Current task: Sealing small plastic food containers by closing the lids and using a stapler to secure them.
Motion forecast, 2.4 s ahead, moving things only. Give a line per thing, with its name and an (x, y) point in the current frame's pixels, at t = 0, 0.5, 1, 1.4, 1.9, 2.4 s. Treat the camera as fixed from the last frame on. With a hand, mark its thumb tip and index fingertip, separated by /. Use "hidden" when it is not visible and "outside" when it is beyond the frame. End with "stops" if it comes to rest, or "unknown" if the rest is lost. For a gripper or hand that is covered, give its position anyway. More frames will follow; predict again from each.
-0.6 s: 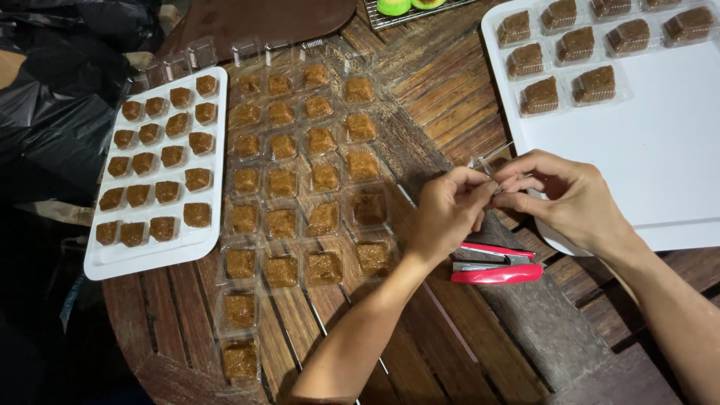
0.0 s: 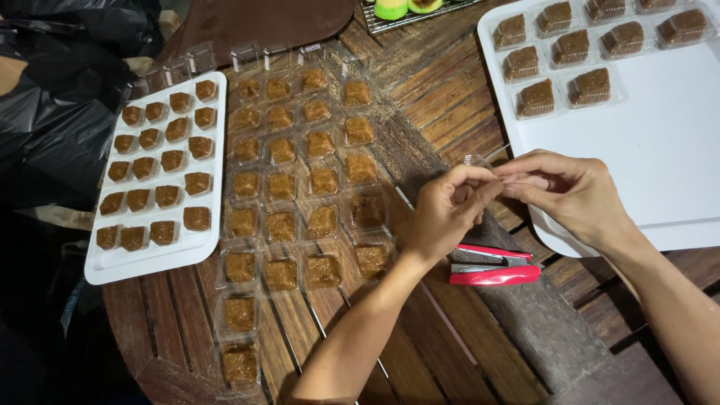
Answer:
left hand: (497, 189)/(497, 185) (491, 187)/(494, 184) (491, 189)/(489, 194) (481, 178)/(493, 192) (483, 176)/(494, 188) (493, 183)/(496, 187)
right hand: (507, 191)/(497, 172) (504, 192)/(496, 171) (495, 199)/(489, 184) (498, 197)/(495, 185) (507, 194)/(502, 195) (504, 190)/(498, 187)

